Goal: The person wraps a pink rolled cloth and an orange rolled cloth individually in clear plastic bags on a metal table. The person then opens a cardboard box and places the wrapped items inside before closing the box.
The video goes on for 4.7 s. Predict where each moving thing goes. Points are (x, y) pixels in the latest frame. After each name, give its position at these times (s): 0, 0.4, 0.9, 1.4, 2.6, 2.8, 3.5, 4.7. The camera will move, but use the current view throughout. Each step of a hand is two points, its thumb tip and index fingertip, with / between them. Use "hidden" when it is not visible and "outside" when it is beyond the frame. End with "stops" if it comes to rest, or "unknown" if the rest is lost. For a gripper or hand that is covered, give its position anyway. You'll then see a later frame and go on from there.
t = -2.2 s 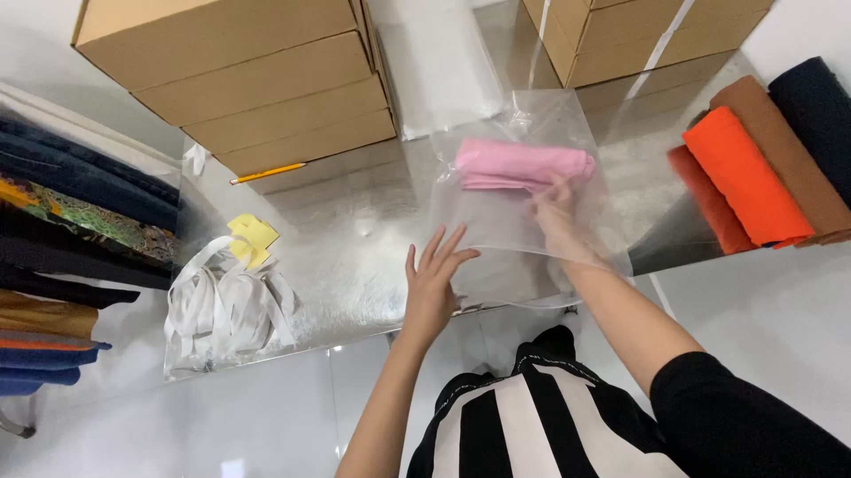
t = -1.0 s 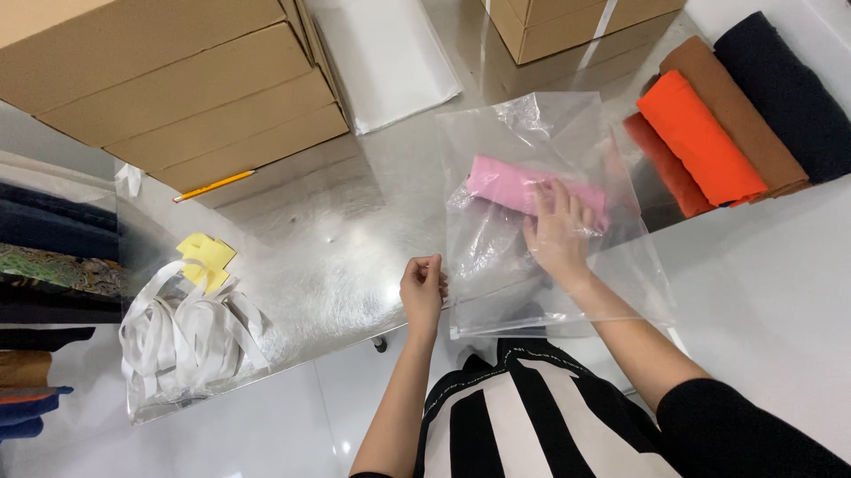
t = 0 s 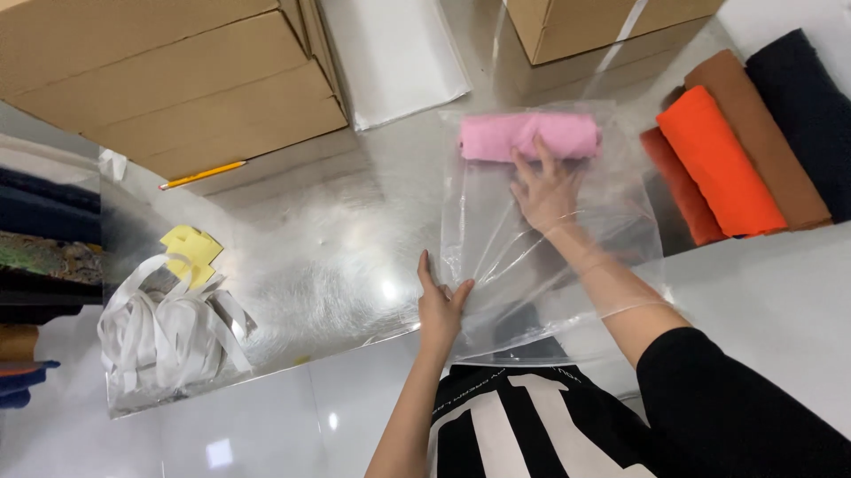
pink rolled cloth: (528, 137) (530, 129) (546, 141) (551, 139) (549, 92) (549, 92) (549, 92) (539, 121)
clear plastic bag: (548, 236) (547, 232) (551, 250) (561, 245) (565, 186) (564, 190) (555, 207) (548, 193)
left hand: (472, 284)/(425, 255) (475, 285)/(448, 269) (471, 286)/(455, 273) (460, 271)/(463, 276) (467, 230)/(467, 234) (462, 237)/(463, 241) (456, 267)/(443, 235) (511, 164)/(508, 138)
right hand: (514, 185)/(511, 150) (520, 184)/(521, 151) (597, 230)/(641, 203) (521, 193)/(522, 164) (553, 208)/(562, 183) (573, 255)/(584, 227) (666, 269)/(667, 253) (574, 147)/(571, 132)

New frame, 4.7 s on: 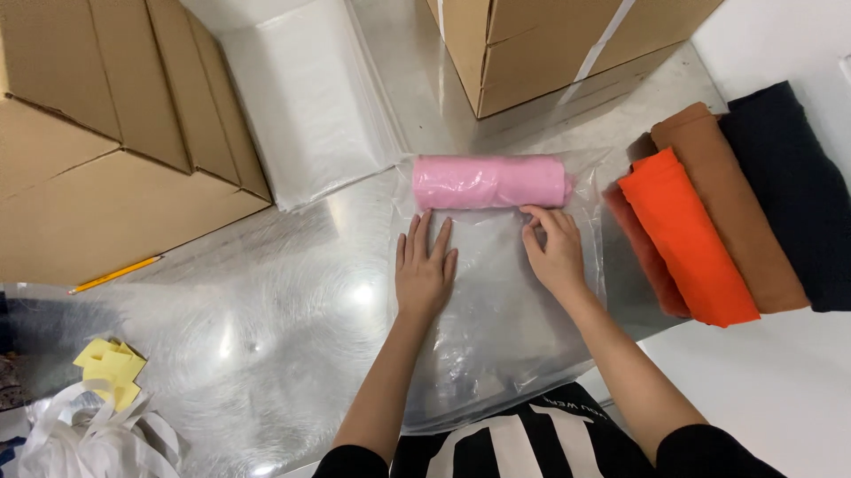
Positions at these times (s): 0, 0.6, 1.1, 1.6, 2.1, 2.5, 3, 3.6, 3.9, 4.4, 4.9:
pink rolled cloth: (489, 182) (491, 156) stops
clear plastic bag: (497, 285) (504, 251) (503, 258) (498, 280) (494, 313) (495, 336) (493, 341) (488, 306) (486, 306) (488, 288) (495, 273)
left hand: (456, 252)/(450, 221) (465, 219)/(450, 185) (458, 261)/(444, 227) (400, 371)/(388, 345) (383, 420)/(392, 402) (404, 406)/(405, 400) (406, 410)/(408, 416) (360, 365)/(366, 367) (357, 351)/(375, 363) (378, 286)/(373, 277) (381, 255)/(379, 251)
right hand: (525, 229)/(521, 212) (531, 227)/(532, 195) (550, 285)/(560, 253) (459, 384)/(446, 363) (418, 404)/(414, 398) (413, 408)/(406, 395) (420, 406)/(422, 403) (589, 428)/(592, 423) (596, 408)/(595, 406) (600, 291)/(598, 294) (608, 265)/(605, 262)

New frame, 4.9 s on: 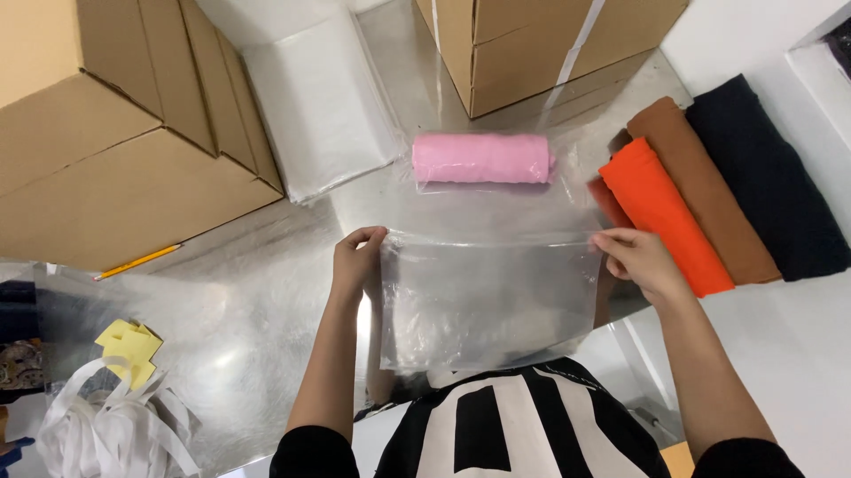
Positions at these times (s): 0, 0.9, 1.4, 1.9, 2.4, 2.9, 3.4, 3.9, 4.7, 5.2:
pink rolled cloth: (481, 158) (485, 155) (472, 217) (487, 241) stops
clear plastic bag: (489, 246) (500, 178) (487, 256) (494, 281) (489, 286) (491, 281) stops
left hand: (386, 231)/(384, 229) (364, 164)/(372, 176) (381, 303)/(381, 314) (387, 322)/(379, 332) (482, 288)/(476, 246) (471, 293)/(475, 260) (443, 273)/(413, 242) stops
right hand: (592, 235)/(590, 235) (634, 198)/(630, 204) (586, 309)/(580, 313) (588, 351)/(593, 351) (510, 288)/(506, 269) (477, 313)/(472, 283) (495, 318)/(498, 288) (554, 328)/(564, 300) (472, 246)/(493, 215) (476, 249)/(502, 222)

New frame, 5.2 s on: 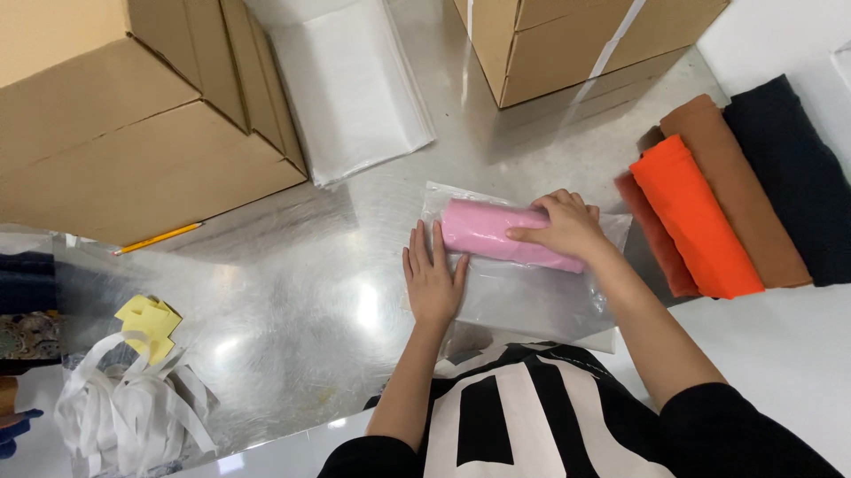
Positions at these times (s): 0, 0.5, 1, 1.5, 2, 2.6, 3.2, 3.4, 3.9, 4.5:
pink rolled cloth: (513, 235) (523, 215) (534, 218) (518, 240) (514, 244) (521, 234) (531, 220) (527, 240) (526, 249) (519, 250)
clear plastic bag: (521, 263) (529, 243) (529, 244) (528, 273) (519, 277) (525, 259) (537, 226) (535, 242) (532, 249) (532, 248)
left hand: (467, 256)/(436, 223) (457, 249)/(428, 214) (435, 227)/(421, 208) (443, 311)/(431, 306) (435, 270)/(430, 272) (427, 249)/(435, 256) (441, 239)/(446, 240) (436, 252)/(436, 255) (431, 252)/(432, 259) (427, 255)/(429, 265)
right hand: (507, 235)/(532, 211) (530, 234)/(549, 193) (599, 223)/(627, 193) (643, 302)/(655, 293) (620, 280)/(630, 271) (633, 249)/(613, 256) (647, 237)/(633, 241) (644, 258)/(637, 260) (643, 270)/(639, 276) (509, 247)/(524, 209)

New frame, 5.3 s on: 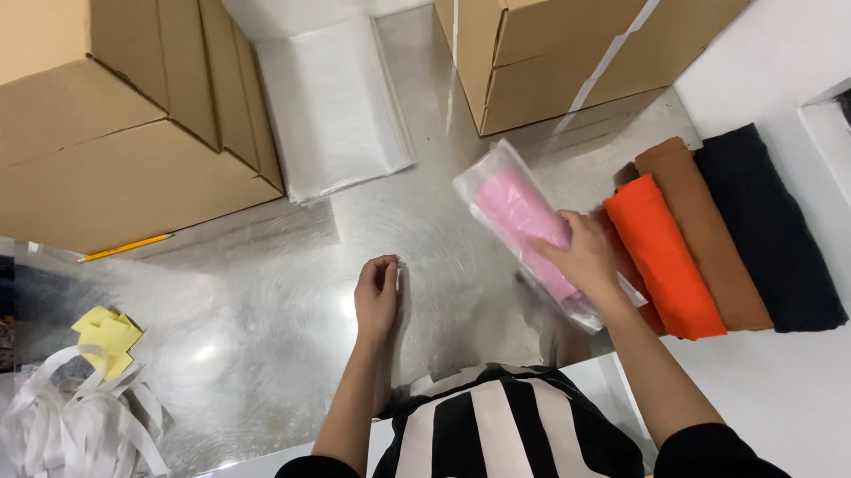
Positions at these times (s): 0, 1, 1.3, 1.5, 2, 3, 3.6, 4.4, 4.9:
pink rolled cloth: (529, 232) (563, 209) stops
clear plastic bag: (537, 236) (568, 215) stops
clear plastic bag: (334, 109) (329, 106) (364, 158) (426, 230) (460, 247) (464, 325) (435, 312) (422, 264) (421, 268)
left hand: (392, 264)/(396, 264) (352, 259)/(309, 227) (313, 247)/(313, 232) (350, 250)/(354, 255) (432, 340)/(429, 324) (393, 389)/(396, 368) (377, 386)/(377, 381) (400, 334)/(388, 336) (400, 351)/(403, 339)
right hand: (527, 247)/(556, 218) (392, 157)/(398, 154) (442, 206)/(442, 214) (518, 269)/(515, 277) (481, 335)/(501, 321) (553, 388)/(547, 365) (546, 326)/(541, 308) (527, 238)/(519, 227) (525, 243)/(520, 232)

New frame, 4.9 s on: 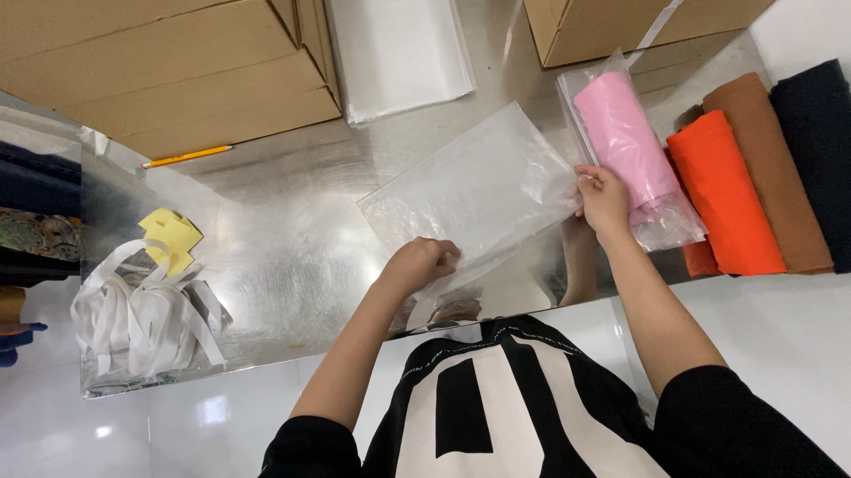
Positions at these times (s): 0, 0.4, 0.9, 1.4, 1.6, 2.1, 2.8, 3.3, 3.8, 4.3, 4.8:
clear plastic bag: (473, 197) (478, 197) (480, 183) (469, 138) (470, 148) (471, 168) (466, 193) (469, 197) (445, 211) (449, 173) (455, 143)
left hand: (449, 273)/(452, 262) (449, 264)/(446, 259) (393, 107)/(391, 107) (405, 98)/(396, 48) (426, 202)/(423, 191) (431, 294)/(428, 288) (407, 300)/(405, 302) (440, 280)/(442, 257) (426, 271)/(426, 238) (419, 271)/(424, 242) (425, 271)/(430, 236)
right hand: (581, 178)/(577, 167) (591, 184)/(586, 175) (586, 201)/(596, 173) (597, 211)/(602, 193) (606, 225)/(628, 213) (486, 313)/(486, 291) (501, 276)/(512, 243) (490, 284)/(506, 240) (437, 201)/(450, 161) (427, 170)/(436, 116) (428, 177)/(433, 123)

